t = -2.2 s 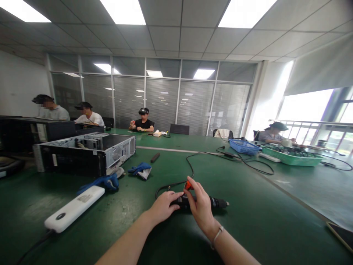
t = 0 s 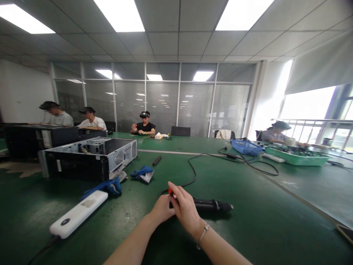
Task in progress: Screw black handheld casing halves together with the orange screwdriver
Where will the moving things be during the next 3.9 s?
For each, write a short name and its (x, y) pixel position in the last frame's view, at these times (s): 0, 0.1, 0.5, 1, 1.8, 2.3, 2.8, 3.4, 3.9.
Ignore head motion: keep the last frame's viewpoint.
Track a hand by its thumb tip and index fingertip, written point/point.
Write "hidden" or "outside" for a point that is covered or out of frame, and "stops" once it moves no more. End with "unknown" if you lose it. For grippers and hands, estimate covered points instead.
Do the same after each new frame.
orange and black screwdriver: (172, 194) (175, 190) (182, 188) (174, 196) (172, 199) (172, 198) (172, 197) (172, 201) (175, 199)
left hand: (178, 207)/(179, 205) (179, 208)/(179, 206) (183, 212)/(181, 204) (177, 207)/(178, 207) stops
right hand: (174, 197)/(169, 183) (176, 195)/(173, 181) (182, 193)/(183, 179) (173, 198)/(170, 187) (173, 202)/(168, 190) (176, 201)/(168, 189) (176, 201)/(170, 189) stops

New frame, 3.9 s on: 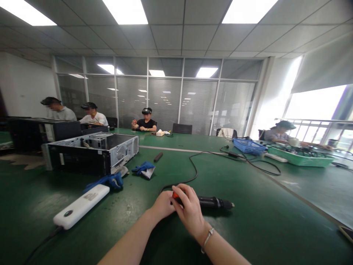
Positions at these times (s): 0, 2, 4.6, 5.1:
orange and black screwdriver: (175, 196) (184, 212) (200, 237) (200, 238)
right hand: (176, 199)/(171, 187) (183, 220)/(175, 203) unknown

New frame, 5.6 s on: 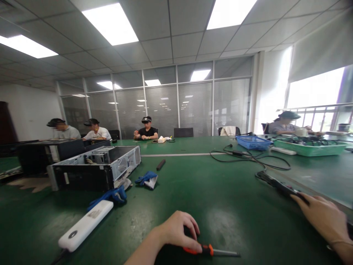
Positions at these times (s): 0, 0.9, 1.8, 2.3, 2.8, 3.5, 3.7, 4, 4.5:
black corded electric screwdriver body: (292, 194) (318, 209) (318, 209) hidden hidden (205, 206) (203, 206) (203, 207) (199, 209)
black plastic casing half: (290, 190) (230, 193) (206, 220) (208, 222) (208, 223) (206, 223) (206, 223) (204, 221) (199, 204)
left hand: (203, 258)/(201, 245) (183, 201)/(185, 207) (192, 233)/(192, 215) (193, 235)/(191, 216) (194, 235)/(193, 216) (194, 237)/(192, 216) (194, 239)/(191, 218) (192, 235)/(192, 208) (188, 212)/(190, 198)
right hand: (294, 197)/(297, 194) (241, 200)/(238, 192) (228, 212)/(223, 198) unknown

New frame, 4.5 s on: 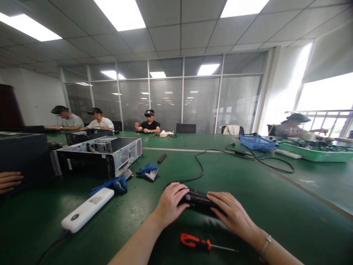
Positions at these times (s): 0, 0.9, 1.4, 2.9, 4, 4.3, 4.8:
left hand: (188, 206)/(191, 192) (186, 202)/(187, 189) (185, 202)/(186, 189) (183, 209)/(186, 190) (181, 209)/(184, 189) (182, 205)/(185, 189) (184, 208)/(184, 188)
right hand: (215, 208)/(207, 196) (210, 206)/(204, 196) stops

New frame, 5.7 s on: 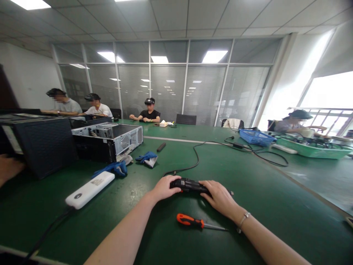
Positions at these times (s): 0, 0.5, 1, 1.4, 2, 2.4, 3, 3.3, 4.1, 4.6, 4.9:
orange and black screwdriver: (200, 223) (200, 223) (193, 195) (196, 182) (189, 184) (191, 183) (191, 183) (192, 184) (199, 184) stops
black corded electric screwdriver body: (195, 189) (196, 191) (200, 191) (197, 190) (199, 189) (199, 189) (199, 189) (199, 191) (203, 197) stops
black plastic casing half: (192, 185) (191, 186) (181, 185) (189, 186) (185, 185) (186, 185) (187, 185) (187, 186) (192, 193) stops
left hand: (180, 191)/(182, 179) (180, 195)/(181, 182) (180, 194)/(181, 183) (180, 194)/(181, 182) (180, 194)/(181, 182) (181, 197)/(181, 182) (181, 197)/(182, 182) (181, 197)/(182, 184) (185, 207)/(183, 190) stops
right hand: (204, 193)/(199, 184) (200, 197)/(196, 189) (187, 197)/(184, 187) (196, 186)/(194, 173) (191, 189)/(185, 177) (192, 188)/(188, 176) (192, 189)/(190, 176) (194, 191)/(193, 176) (198, 190)/(201, 175) stops

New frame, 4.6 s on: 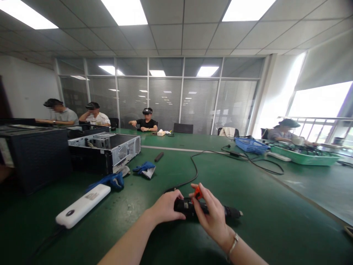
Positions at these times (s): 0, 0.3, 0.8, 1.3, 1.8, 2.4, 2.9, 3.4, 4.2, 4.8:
orange and black screwdriver: (197, 194) (198, 195) (200, 193) (203, 188) (202, 187) (201, 185) (189, 176) (193, 182) stops
right hand: (198, 201)/(200, 186) (197, 200)/(198, 185) (199, 198)/(205, 182) (202, 191)/(210, 176) (203, 191)/(211, 174) (201, 189)/(208, 171) (189, 180)/(190, 163) (193, 184)/(196, 166) (192, 186)/(193, 170) (193, 186)/(192, 171)

